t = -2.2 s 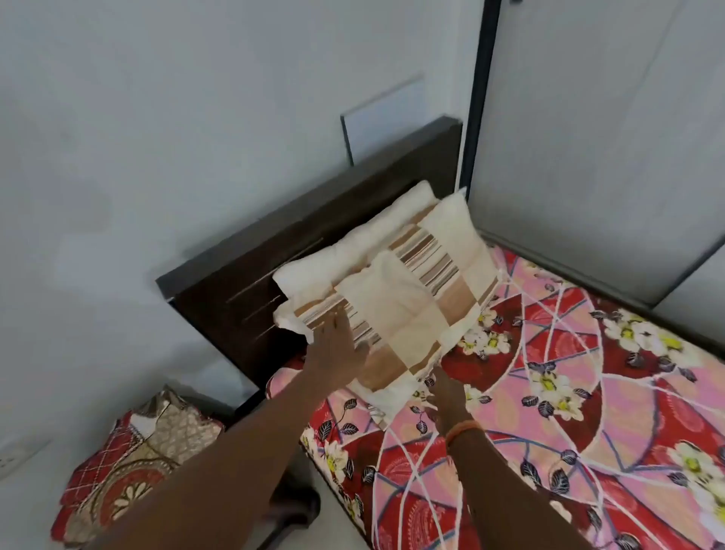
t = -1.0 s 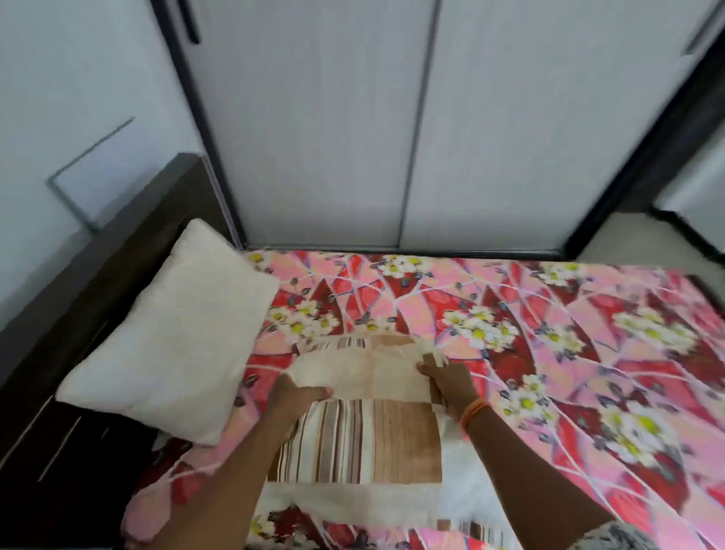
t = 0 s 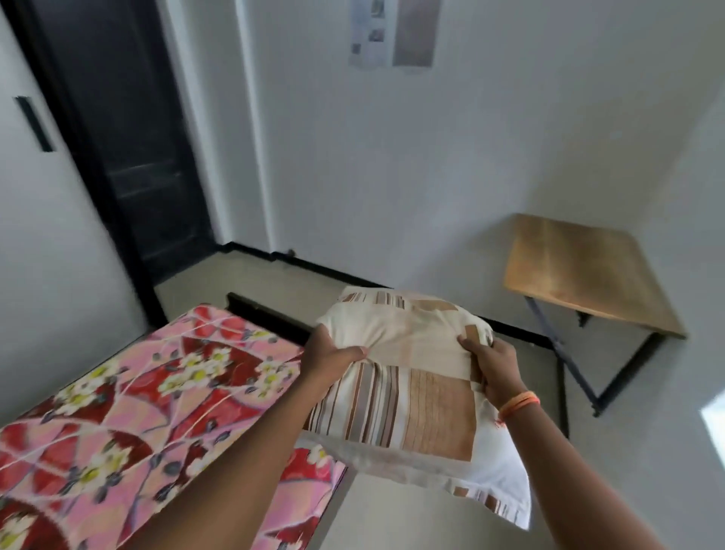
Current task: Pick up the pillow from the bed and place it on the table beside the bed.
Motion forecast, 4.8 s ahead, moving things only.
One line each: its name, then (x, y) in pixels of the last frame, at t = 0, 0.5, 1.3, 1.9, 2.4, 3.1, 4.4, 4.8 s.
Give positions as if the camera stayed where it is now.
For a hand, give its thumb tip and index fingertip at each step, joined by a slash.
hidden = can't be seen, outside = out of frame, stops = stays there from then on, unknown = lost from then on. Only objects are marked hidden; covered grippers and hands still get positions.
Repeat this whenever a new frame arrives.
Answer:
beige and brown striped pillow: (408, 374) (527, 254) (604, 252) (601, 253) (608, 262) stops
left hand: (367, 349)/(336, 332) (504, 229)/(483, 216) (591, 249)/(554, 248) (589, 248)/(560, 247) (514, 251)/(485, 250) (197, 459)/(163, 502) unknown
right hand: (459, 339)/(462, 341) (582, 236)/(586, 241) (623, 253)/(644, 257) (620, 253)/(642, 254) (525, 251)/(531, 249) (224, 407)/(218, 392) unknown

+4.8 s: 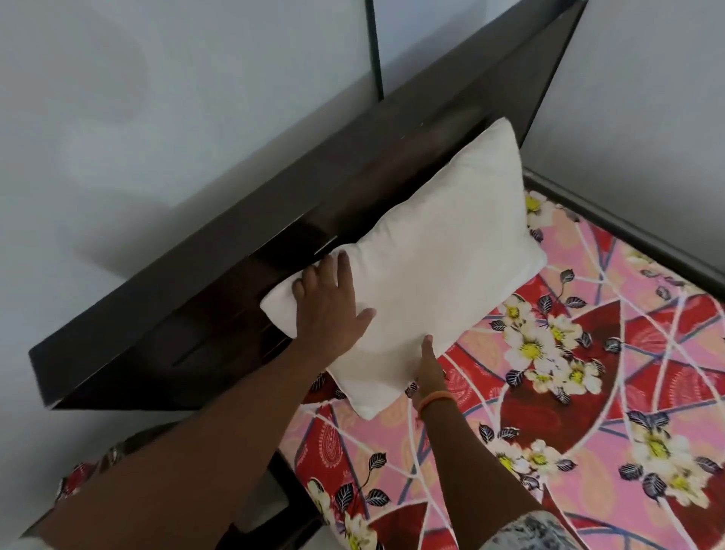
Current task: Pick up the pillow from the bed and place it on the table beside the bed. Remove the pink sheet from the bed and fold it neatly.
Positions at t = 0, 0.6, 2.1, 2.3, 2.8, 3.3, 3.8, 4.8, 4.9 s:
plain white pillow: (419, 266) (433, 397) hidden hidden hidden hidden hidden hidden hidden
left hand: (374, 306)/(339, 253) (386, 375)/(374, 354) unknown
right hand: (425, 336)/(414, 353) (494, 428)/(504, 434) unknown

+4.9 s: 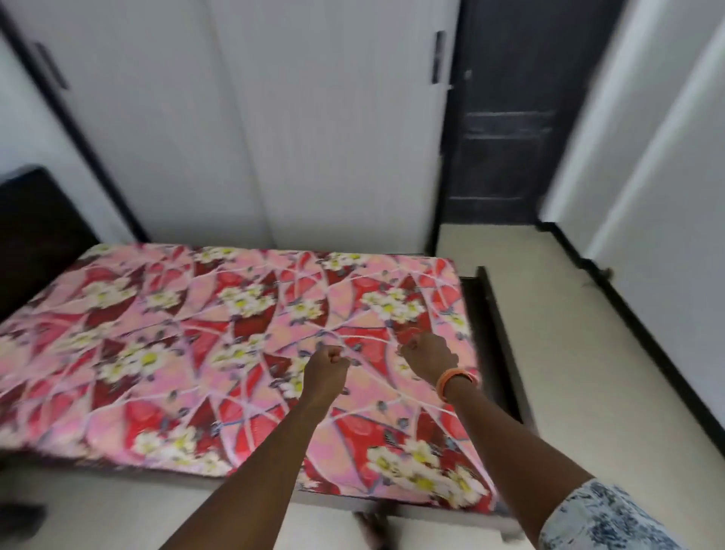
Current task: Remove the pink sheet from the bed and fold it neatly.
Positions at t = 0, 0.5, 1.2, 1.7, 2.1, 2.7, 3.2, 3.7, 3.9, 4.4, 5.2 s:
pink floral bed sheet: (244, 346) (244, 346) (244, 346) (244, 346) (244, 346) (80, 309) (80, 301) (111, 292) (109, 283) (129, 277) (146, 298)
left hand: (340, 362)/(339, 359) (124, 341)/(123, 341) outside outside outside outside (42, 341)/(21, 334) (50, 312)/(32, 305) (81, 312)/(62, 292) (88, 317)/(69, 294) (37, 376)/(39, 369)
right hand: (396, 347)/(404, 358) (178, 305)/(187, 309) outside outside outside (59, 329)/(74, 335) (28, 319)/(47, 306) (99, 308)/(111, 311) (85, 294)/(104, 294) (97, 272)/(101, 270) (106, 333)/(118, 338)

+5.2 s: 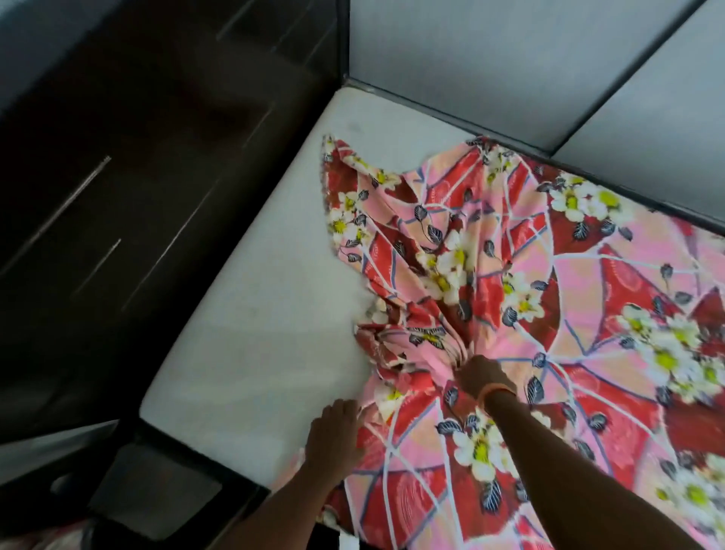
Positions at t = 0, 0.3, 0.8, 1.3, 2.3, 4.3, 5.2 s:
pink floral bed sheet: (544, 329) (582, 375) outside outside outside outside (707, 376)
left hand: (365, 439)/(353, 409) (389, 435)/(371, 438) (627, 411)/(596, 423) outside unknown
right hand: (454, 369)/(464, 375) (404, 476)/(416, 447) outside outside outside outside outside

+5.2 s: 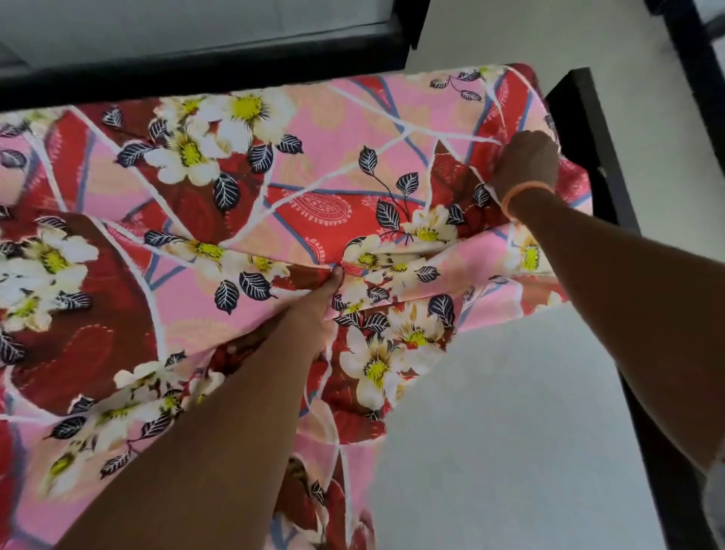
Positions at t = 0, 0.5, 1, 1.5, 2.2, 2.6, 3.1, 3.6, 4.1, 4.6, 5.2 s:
pink floral bed sheet: (238, 284) (207, 281) outside outside outside hidden hidden hidden hidden hidden hidden
left hand: (345, 269)/(337, 298) (341, 283)/(343, 302) outside outside outside unknown
right hand: (504, 149)/(521, 146) (427, 328)/(417, 325) outside/(409, 515) (178, 532)/(216, 461) outside unknown

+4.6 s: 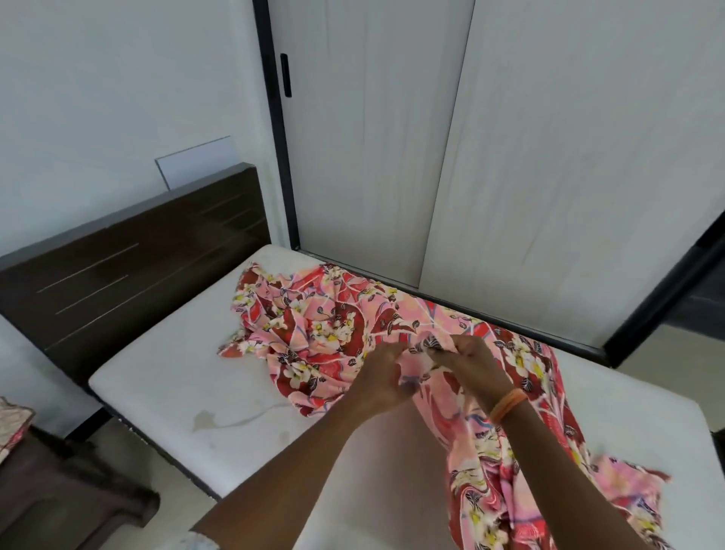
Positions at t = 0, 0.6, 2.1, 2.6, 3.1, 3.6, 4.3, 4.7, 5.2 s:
pink floral bed sheet: (419, 340) (329, 380) (235, 418) (224, 361) (289, 312) (284, 288) (247, 279) (242, 278) (254, 287)
left hand: (415, 376)/(414, 357) (322, 425)/(320, 440) (149, 321)/(146, 323) (230, 262)/(231, 255) (294, 234)/(296, 223) (219, 232)/(229, 232) (201, 214)/(203, 220) (207, 180)/(209, 203) (197, 190)/(201, 203)
right hand: (424, 348)/(425, 365) (328, 461)/(333, 470) (339, 357)/(332, 371) (237, 273)/(233, 271) (284, 217)/(292, 222) (315, 191)/(329, 207) (270, 186)/(271, 187) (295, 180)/(294, 205) (327, 191)/(326, 206)

